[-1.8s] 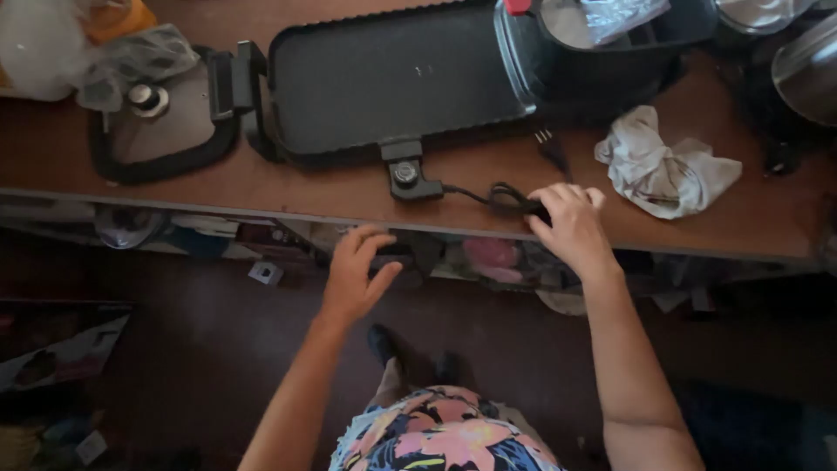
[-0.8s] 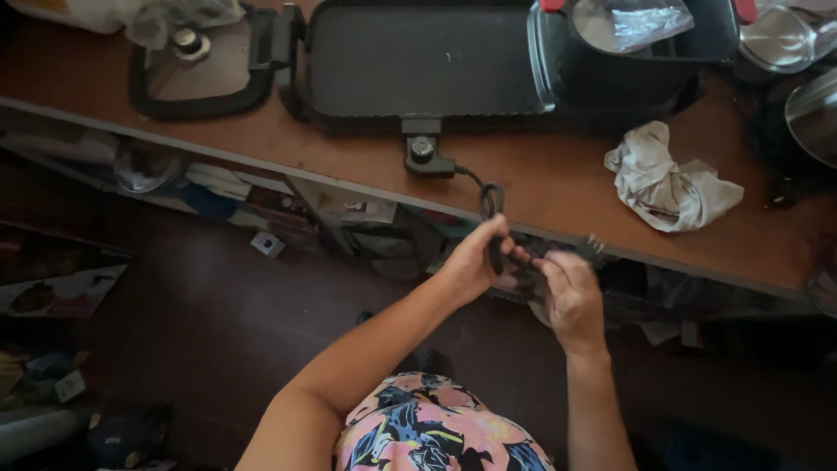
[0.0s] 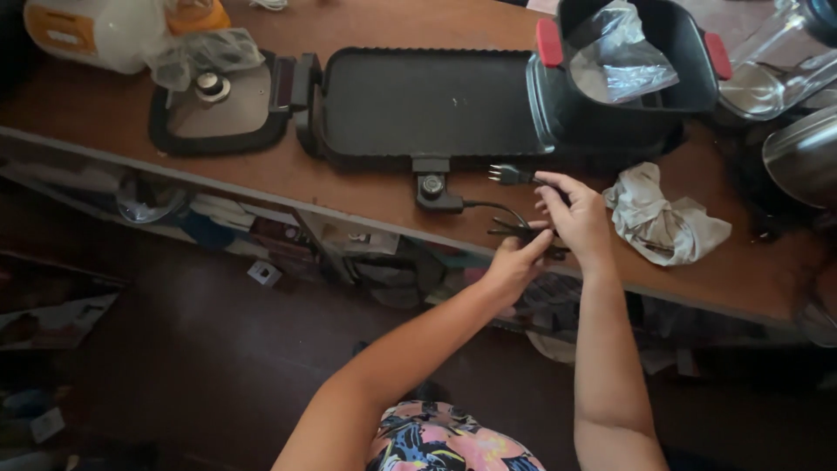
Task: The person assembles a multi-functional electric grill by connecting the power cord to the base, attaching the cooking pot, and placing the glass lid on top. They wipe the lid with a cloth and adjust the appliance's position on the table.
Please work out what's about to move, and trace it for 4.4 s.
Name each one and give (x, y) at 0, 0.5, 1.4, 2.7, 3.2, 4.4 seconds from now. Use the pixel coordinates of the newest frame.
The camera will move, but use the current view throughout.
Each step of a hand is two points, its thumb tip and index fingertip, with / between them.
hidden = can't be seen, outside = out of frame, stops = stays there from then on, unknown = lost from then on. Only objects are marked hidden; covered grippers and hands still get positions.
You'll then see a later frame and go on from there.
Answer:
black grill power cord with plug and dial: (521, 225) (484, 152) (440, 128) (425, 121) (425, 125) (444, 118)
left hand: (553, 231)/(551, 225) (509, 187)/(506, 169) (374, 131)/(381, 123) (397, 124)/(390, 100) (422, 150)/(411, 122) (420, 141)/(416, 124)
right hand: (543, 188)/(533, 177) (470, 89)/(459, 73) (451, 130)/(467, 119) (429, 150)/(439, 130) (430, 154)/(436, 127) (420, 180)/(430, 159)

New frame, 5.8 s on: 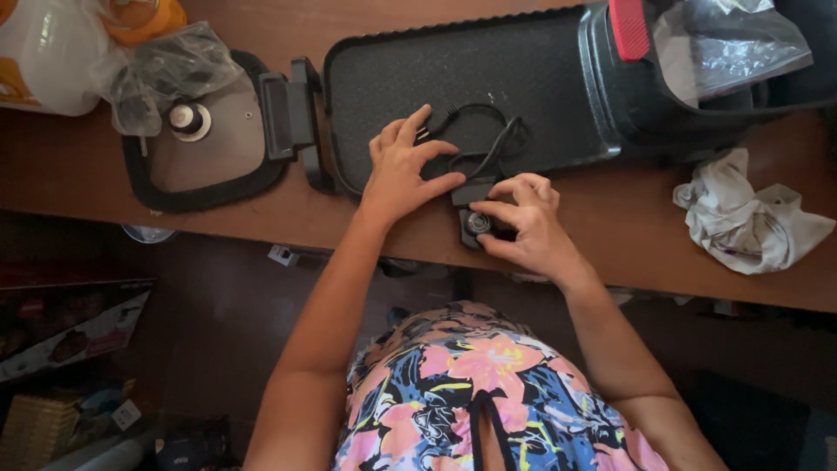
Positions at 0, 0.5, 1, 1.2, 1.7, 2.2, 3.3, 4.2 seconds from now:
left hand: (464, 180)/(453, 152) (465, 181)/(453, 151) (465, 181)/(452, 152) (464, 181)/(452, 151) (464, 181)/(451, 151) (465, 181)/(450, 151) (468, 180)/(449, 144) (119, 74)/(125, 108)
right hand: (475, 238)/(479, 209) (469, 234)/(493, 213) (479, 244)/(482, 206) (483, 240)/(475, 204) (467, 241)/(490, 208) (471, 235)/(486, 206) (477, 229)/(502, 160) (502, 244)/(528, 189)

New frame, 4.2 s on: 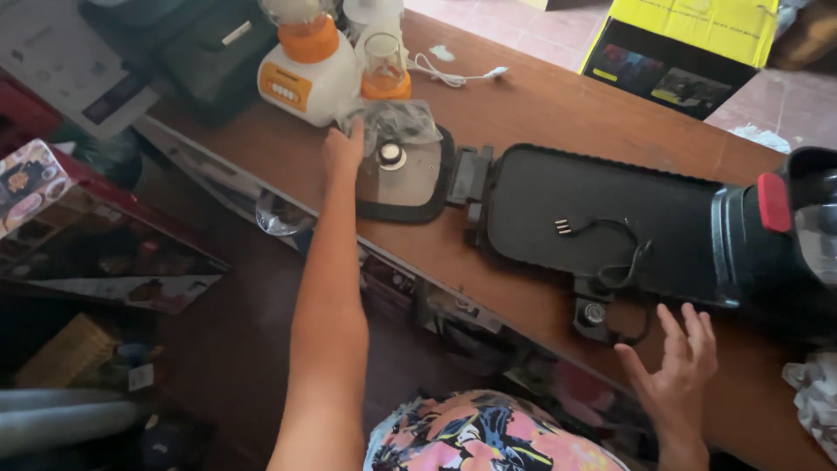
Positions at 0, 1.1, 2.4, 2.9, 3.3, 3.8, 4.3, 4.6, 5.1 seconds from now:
clear zip plastic bag: (390, 123) (616, 243) (789, 344) (766, 358) (762, 349) (749, 335) (744, 333) (730, 335) (737, 336)
black thermostat probe with bundled cord: (396, 123) (624, 246) hidden hidden hidden (705, 349) stops
left hand: (358, 118)/(341, 139) (580, 192)/(598, 185) (814, 402)/(800, 378) (787, 368)/(777, 365) (795, 343)/(787, 343) (790, 332)/(780, 331) (788, 330)/(782, 331) (778, 336)/(774, 339) (780, 338)/(775, 341)
right hand: (623, 349)/(660, 310) (672, 359)/(669, 308) (811, 365)/(790, 373) (827, 368)/(795, 370) (827, 359)/(795, 360) (808, 337)/(782, 344) (807, 337)/(780, 341) (759, 340)/(771, 352) (785, 335)/(782, 347)

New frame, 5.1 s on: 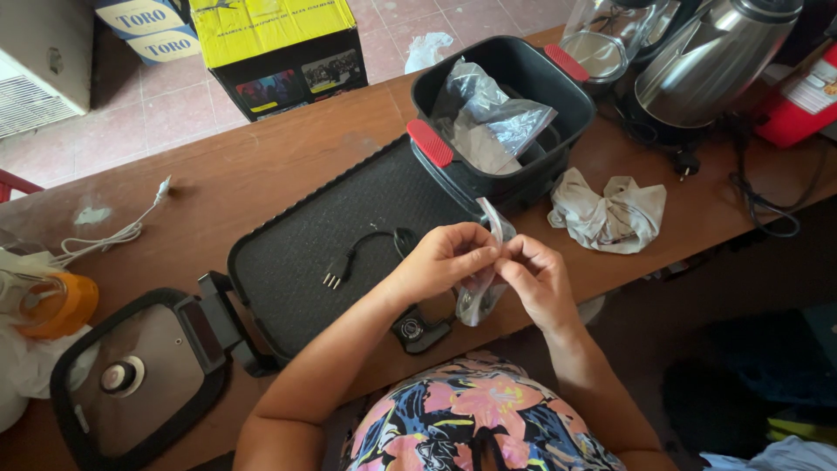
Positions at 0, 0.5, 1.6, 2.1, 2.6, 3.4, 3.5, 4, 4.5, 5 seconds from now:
clear zip plastic bag: (483, 266) (484, 262) (482, 254) (474, 284) (466, 265) (475, 263) (471, 257) (433, 241) (427, 242) (423, 232)
black thermostat probe with bundled cord: (476, 296) (477, 292) (474, 252) (477, 257) (479, 262) (507, 257) (505, 252) (456, 232) (448, 241) (427, 246)
left hand: (495, 256)/(497, 257) (492, 250)/(489, 254) (440, 224)/(427, 234) (473, 272)/(473, 260) (486, 266)/(482, 264) (501, 300)/(496, 234) (505, 299)/(490, 227) (449, 268)/(409, 224) (419, 260)/(417, 245) (398, 253)/(399, 238)
right hand: (489, 262)/(495, 270) (503, 256)/(503, 265) (543, 255)/(550, 265) (500, 262)/(507, 273) (458, 288)/(468, 295) (506, 253)/(526, 243) (527, 255)/(529, 228) (490, 234)/(483, 227) (487, 196)/(495, 226) (493, 173)/(491, 186)

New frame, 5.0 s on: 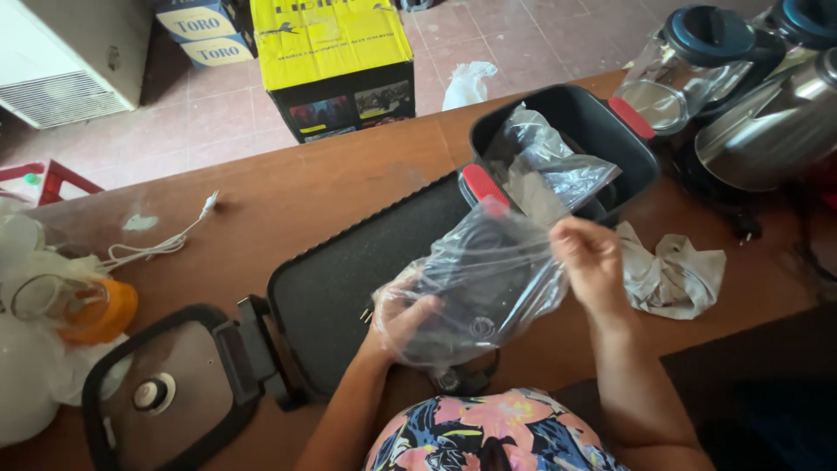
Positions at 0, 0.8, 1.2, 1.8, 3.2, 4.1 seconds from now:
clear zip plastic bag: (473, 285) (609, 144) (531, 161) (538, 177) stops
black thermostat probe with bundled cord: (473, 298) (387, 275) (390, 268) (424, 259) (574, 333) (581, 285)
crumpled white cloth: (671, 275) (671, 275) (671, 275) (671, 275) (671, 275) (718, 306)
left hand: (444, 303)/(444, 285) (345, 275)/(348, 258) (344, 272)/(341, 254) (375, 265)/(370, 242) (534, 338)/(548, 369) (578, 346)/(583, 303)
right hand: (554, 234)/(549, 246) (729, 112)/(732, 103) (525, 205)/(516, 202) (491, 258)/(488, 196) (591, 350)/(571, 311) (694, 303)/(796, 283)

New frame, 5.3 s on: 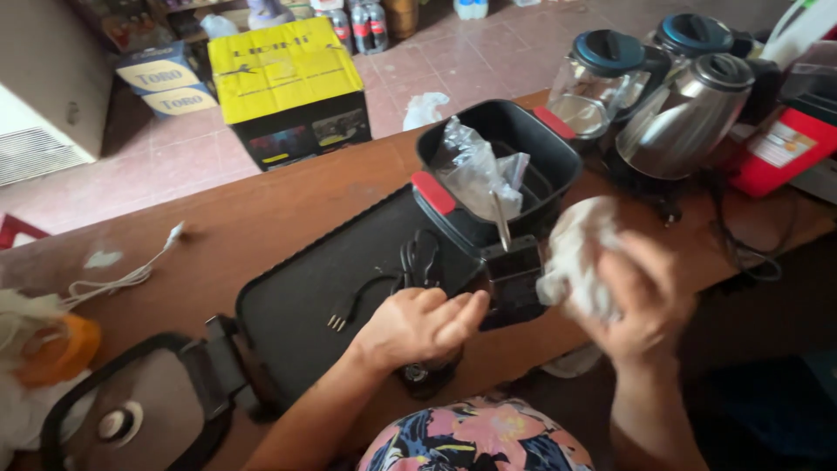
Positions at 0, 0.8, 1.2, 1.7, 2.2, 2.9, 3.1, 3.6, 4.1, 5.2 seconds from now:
black thermostat probe with bundled cord: (507, 281) (389, 230) (392, 267) (373, 246) (508, 252) (701, 299) (719, 310) (527, 382) (550, 315) (589, 293)
crumpled white cloth: (582, 259) (528, 267) (497, 259) (594, 240) (609, 249) stops
left hand: (474, 311)/(483, 298) (346, 270)/(377, 283) (336, 284)/(357, 318) (339, 273)/(367, 298) (468, 299)/(492, 295) (560, 383)/(548, 349) (551, 402)/(543, 382) (539, 395)/(526, 384) (578, 353)/(569, 348) (635, 259)/(615, 235)
right hand: (564, 284)/(601, 253) (506, 290)/(532, 282) (483, 260)/(505, 241) (590, 256)/(604, 212) (542, 354)/(544, 273) (684, 342)/(660, 304) (751, 356)/(650, 310) (547, 397)/(546, 372) (579, 319)/(569, 310) (622, 283)/(612, 282)

